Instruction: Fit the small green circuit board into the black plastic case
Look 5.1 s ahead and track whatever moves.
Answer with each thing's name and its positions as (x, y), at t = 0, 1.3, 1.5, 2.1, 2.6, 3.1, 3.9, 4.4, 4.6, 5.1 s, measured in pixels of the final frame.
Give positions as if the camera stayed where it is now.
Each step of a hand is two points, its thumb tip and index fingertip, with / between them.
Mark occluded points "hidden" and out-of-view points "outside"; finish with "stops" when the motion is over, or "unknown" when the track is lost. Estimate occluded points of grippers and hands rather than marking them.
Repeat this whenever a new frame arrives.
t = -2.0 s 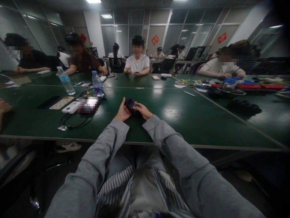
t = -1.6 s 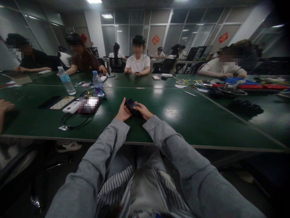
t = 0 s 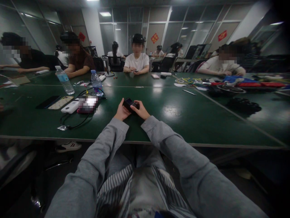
black plastic case: (130, 105) (143, 101) (142, 102) (142, 102) (134, 100) (130, 105) (132, 105) (133, 104) (136, 100) (136, 100)
left hand: (124, 99)/(131, 101) (123, 101)/(131, 100) (123, 101)/(130, 100) (121, 100)/(131, 100) (120, 100)/(130, 101) (122, 97)/(131, 100) (129, 99)/(135, 101) (129, 98)/(134, 100) (135, 102)/(134, 100) (135, 103)/(133, 100)
right hand: (131, 107)/(133, 102) (143, 104)/(147, 98) (143, 102)/(148, 97) (142, 106)/(146, 100) (135, 103)/(137, 96) (130, 111)/(131, 102) (132, 107)/(135, 103) (133, 106)/(137, 102) (137, 102)/(141, 100) (138, 101)/(140, 99)

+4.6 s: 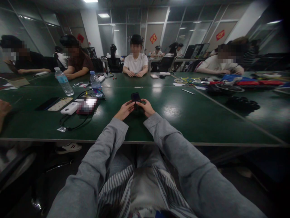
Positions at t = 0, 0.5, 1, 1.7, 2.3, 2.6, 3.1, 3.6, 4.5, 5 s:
black plastic case: (135, 100) (136, 100) (135, 101) (133, 102) (131, 105) (131, 105) (131, 104) (144, 97) (143, 101) (143, 101)
left hand: (134, 103)/(133, 101) (135, 103)/(133, 100) (135, 104)/(134, 102) (130, 98)/(133, 102) (128, 99)/(133, 102) (128, 99)/(133, 102) (127, 99)/(132, 102) (123, 98)/(131, 102) stops
right hand: (136, 103)/(140, 100) (137, 101)/(140, 99) (136, 103)/(140, 102) (134, 104)/(138, 104) (132, 106)/(136, 103) (131, 106)/(136, 102) (131, 109)/(133, 101) (143, 101)/(148, 94) (144, 102)/(147, 99) (143, 103)/(147, 100)

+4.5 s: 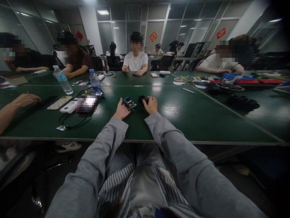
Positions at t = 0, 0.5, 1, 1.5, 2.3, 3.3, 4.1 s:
black plastic case: (143, 100) (143, 100) (143, 100) (142, 96) (131, 100) (130, 104) (135, 99)
left hand: (122, 98)/(131, 100) (122, 98)/(131, 100) (124, 97)/(131, 100) (124, 98)/(131, 100) (121, 97)/(130, 101) (127, 97)/(132, 98) (134, 103)/(133, 99)
right hand: (144, 101)/(147, 98) (143, 102)/(147, 98) (142, 103)/(146, 99) (142, 99)/(144, 94) (132, 105)/(133, 98) (131, 105)/(134, 102) (136, 101)/(141, 100)

